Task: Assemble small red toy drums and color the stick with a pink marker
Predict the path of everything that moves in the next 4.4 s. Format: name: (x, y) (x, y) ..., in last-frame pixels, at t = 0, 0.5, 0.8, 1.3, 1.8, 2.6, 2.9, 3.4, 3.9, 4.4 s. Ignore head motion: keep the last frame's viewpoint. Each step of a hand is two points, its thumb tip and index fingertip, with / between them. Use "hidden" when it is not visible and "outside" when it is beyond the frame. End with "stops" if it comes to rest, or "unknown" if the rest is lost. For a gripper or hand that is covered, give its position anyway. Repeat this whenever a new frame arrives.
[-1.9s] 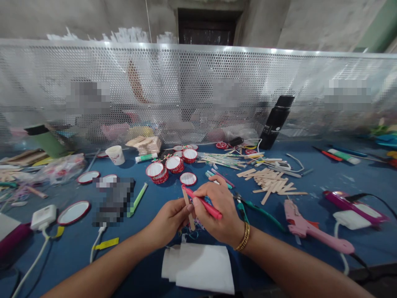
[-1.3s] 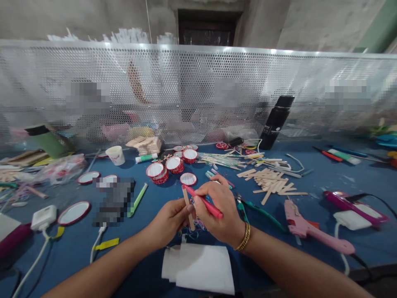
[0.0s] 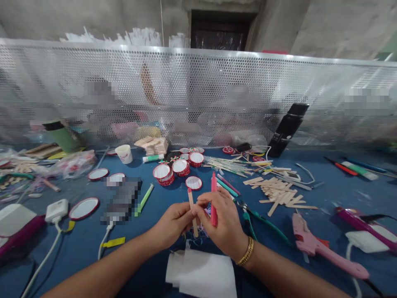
left hand: (201, 208)/(196, 224) (200, 212)/(196, 227) (204, 216)/(199, 229) (203, 208)/(199, 222) (204, 210)/(199, 222) (203, 208)/(198, 219) (203, 208)/(199, 219) (204, 208)/(199, 219) (202, 207)/(198, 218) (201, 206)/(197, 217)
right hand: (198, 206)/(197, 203) (196, 207)/(198, 200) (198, 205)/(203, 195) (221, 193)/(210, 189) (213, 198)/(213, 201) (211, 197)/(211, 203) stops

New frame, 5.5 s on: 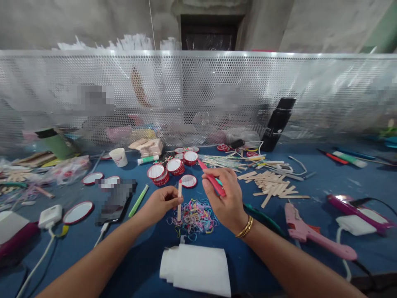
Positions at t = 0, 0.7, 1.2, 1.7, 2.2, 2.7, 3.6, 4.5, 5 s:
pink marker: (212, 178) (204, 200) stops
wooden craft stick with pink tip: (180, 200) (184, 206) stops
left hand: (187, 199)/(179, 202) (192, 200)/(188, 208) stops
right hand: (207, 180)/(204, 176) (200, 198)/(199, 200) stops

